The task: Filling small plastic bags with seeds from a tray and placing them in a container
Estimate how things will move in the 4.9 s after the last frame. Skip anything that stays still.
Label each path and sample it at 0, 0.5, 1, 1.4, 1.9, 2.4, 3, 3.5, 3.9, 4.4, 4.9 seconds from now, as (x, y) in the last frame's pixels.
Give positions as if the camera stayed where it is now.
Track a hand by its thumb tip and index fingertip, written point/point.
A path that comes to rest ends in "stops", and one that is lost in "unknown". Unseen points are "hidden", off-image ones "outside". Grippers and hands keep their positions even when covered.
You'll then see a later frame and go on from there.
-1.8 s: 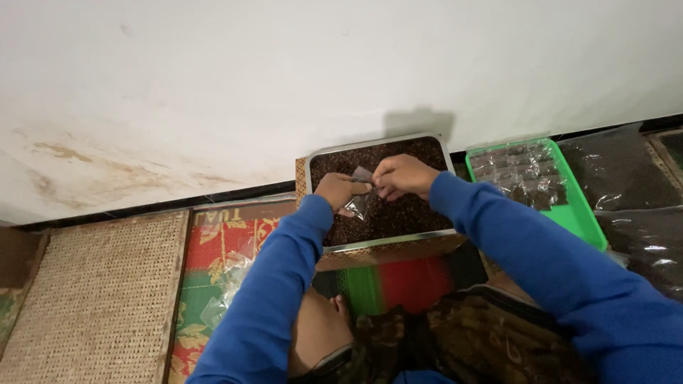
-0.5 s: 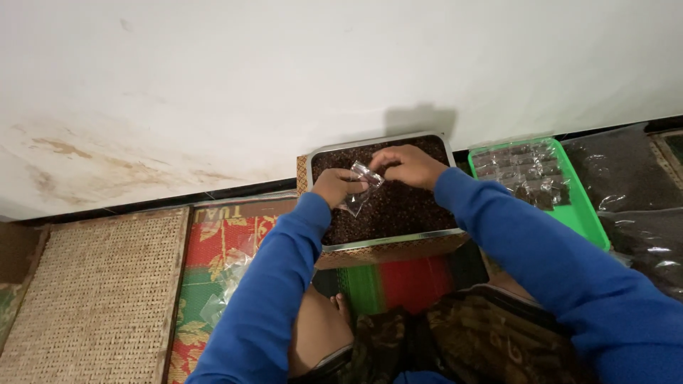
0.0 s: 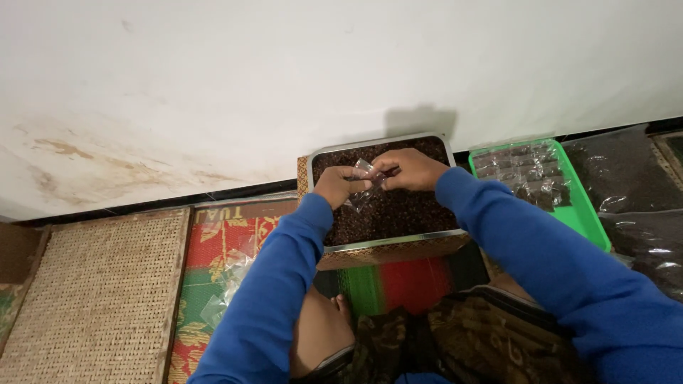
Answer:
small clear plastic bag of seeds: (364, 186) (364, 182) (366, 176) (369, 177) (368, 175) (370, 174) (371, 178) (372, 175) (386, 161) (542, 188) (520, 211)
left hand: (373, 184)/(368, 175) (373, 182)/(367, 173) (377, 182)/(373, 170) (377, 180)/(374, 167) (380, 183)/(377, 170) (377, 179)/(374, 168) (378, 183)/(374, 165) (376, 182)/(371, 169) (378, 181)/(373, 166) (349, 202)/(351, 189) (355, 210)/(357, 194)
right hand: (380, 185)/(370, 175) (379, 188)/(372, 172) (383, 182)/(380, 172) (381, 187)/(377, 176) (382, 183)/(382, 176) (383, 176)/(377, 166) (376, 158)/(377, 166) (373, 159)/(375, 166) (391, 148)/(392, 152) (560, 184)/(559, 187) (526, 218)/(533, 223)

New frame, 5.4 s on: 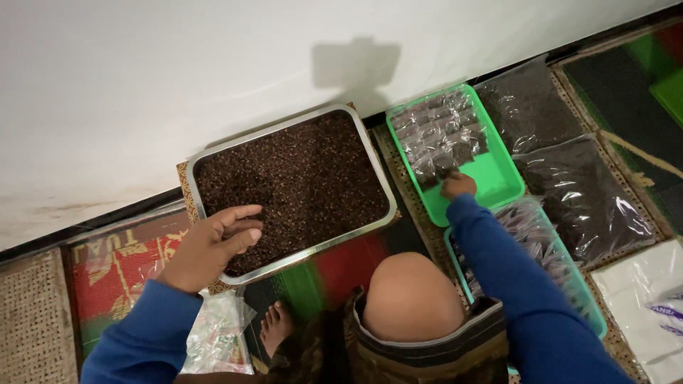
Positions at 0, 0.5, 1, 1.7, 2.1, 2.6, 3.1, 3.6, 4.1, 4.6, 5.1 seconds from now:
small clear plastic bag: hidden hidden hidden hidden outside (88, 306) (229, 185) (248, 179) (226, 186) (224, 186) (230, 201)
left hand: (259, 235)/(260, 208) (161, 231)/(158, 205) (206, 333)/(185, 326) (211, 349)/(193, 350) (168, 369)/(175, 367) (65, 310)/(60, 307) (190, 200)/(205, 191) (213, 194)/(218, 189) (228, 198)/(237, 190) (238, 196)/(244, 193) (222, 194)/(222, 188)
right hand: (438, 181)/(440, 176) (439, 148)/(440, 149) (268, 234)/(262, 209) (322, 232)/(309, 213) (326, 231)/(312, 213) (230, 250)/(221, 224) (257, 172)/(260, 168) (273, 165)/(280, 154) (239, 196)/(238, 191) (230, 214)/(235, 199) (246, 201)/(234, 199)

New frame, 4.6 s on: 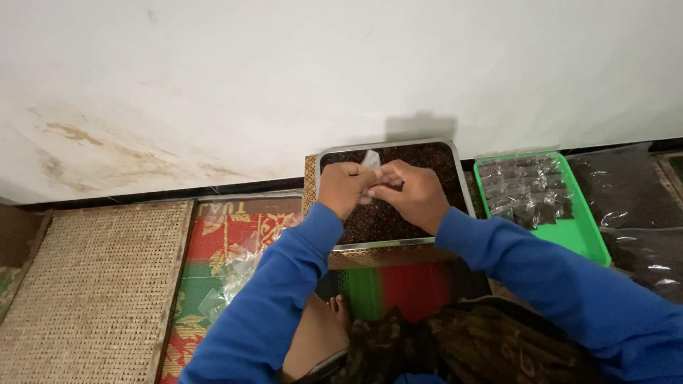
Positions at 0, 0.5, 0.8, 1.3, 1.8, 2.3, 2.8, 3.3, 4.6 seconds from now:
small clear plastic bag: (371, 164) (373, 175) (374, 166) (379, 181) (379, 185) (360, 181) (359, 176) (370, 182) (367, 185)
left hand: (376, 175)/(378, 176) (369, 169)/(367, 167) (371, 167)/(374, 148) (379, 174)/(381, 157) (378, 177)/(384, 166) (351, 174)/(356, 172) (357, 174)/(360, 169) (360, 173)/(364, 178) (358, 176)/(362, 176)
right hand: (373, 182)/(376, 175) (386, 176)/(376, 174) (373, 179)/(369, 177) (378, 175)/(375, 180) (389, 178)/(386, 180) (396, 181)/(405, 174) (380, 221)/(376, 193) (394, 170)/(395, 163) (391, 218)/(378, 196)

